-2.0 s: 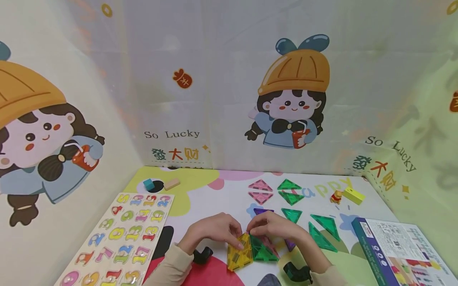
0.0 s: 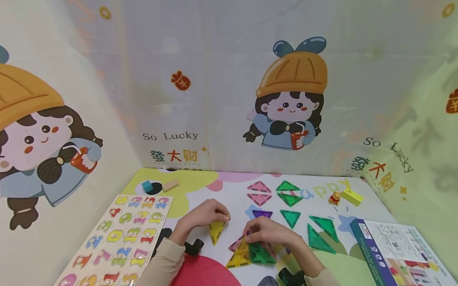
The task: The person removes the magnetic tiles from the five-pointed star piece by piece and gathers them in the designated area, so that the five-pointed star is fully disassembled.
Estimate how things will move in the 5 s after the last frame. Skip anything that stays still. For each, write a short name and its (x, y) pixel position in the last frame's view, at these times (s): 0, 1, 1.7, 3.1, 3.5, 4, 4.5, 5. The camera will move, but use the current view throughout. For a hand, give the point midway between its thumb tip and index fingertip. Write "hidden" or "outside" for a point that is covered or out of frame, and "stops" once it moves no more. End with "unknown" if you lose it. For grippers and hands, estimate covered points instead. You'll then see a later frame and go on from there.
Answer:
yellow triangular magnetic tile: (216, 230) (231, 190) stops
yellow triangular magnetic tile: (240, 257) (237, 249) (234, 236) (228, 208) (232, 202) stops
pink triangular magnetic tile: (236, 245) (234, 238) (232, 226) (236, 234) (236, 234) (235, 232) (236, 235) (235, 236)
green triangular magnetic tile: (259, 254) (256, 250) (249, 245) (248, 250) stops
pink triangular magnetic tile: (269, 249) (267, 248) (259, 244) (259, 249) (259, 249) (259, 248) (258, 252) (258, 253)
left hand: (229, 222) (232, 193) (223, 243) (221, 214) (224, 207) (223, 220) (231, 234) (229, 234)
right hand: (245, 243) (243, 237) (241, 227) (239, 233) (239, 233) (240, 231) (240, 233) (244, 236)

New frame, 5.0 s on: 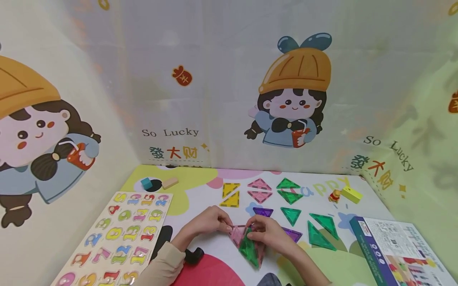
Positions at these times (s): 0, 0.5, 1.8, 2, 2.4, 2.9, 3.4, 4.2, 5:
pink triangular magnetic tile: (238, 234) (236, 221) (237, 217) stops
green triangular magnetic tile: (248, 249) (250, 252) (253, 254) (253, 254) (254, 255) (248, 256) (211, 228) (190, 205) (187, 207)
pink triangular magnetic tile: (260, 251) (263, 255) (263, 258) (263, 258) (266, 258) (260, 261) (257, 262) (252, 253) (251, 236)
purple triangular magnetic tile: hidden hidden hidden hidden hidden (259, 251) (250, 249) (248, 240) (250, 226)
left hand: (231, 232) (231, 222) (246, 253) (247, 254) (246, 257) (241, 253) (210, 223) (191, 202) (244, 243)
right hand: (246, 234) (249, 239) (257, 247) (257, 248) (256, 247) (256, 246) (254, 246) (251, 237) (255, 224)

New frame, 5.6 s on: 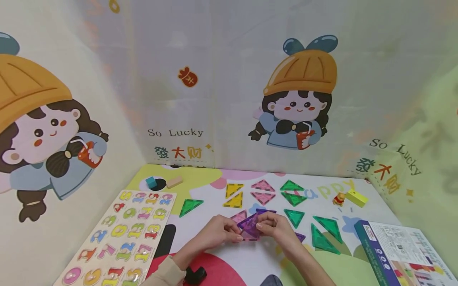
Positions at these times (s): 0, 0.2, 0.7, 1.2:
pink triangular magnetic tile: (247, 234) (246, 234) (243, 226) (211, 215)
left hand: (242, 240) (241, 240) (235, 235) (203, 223)

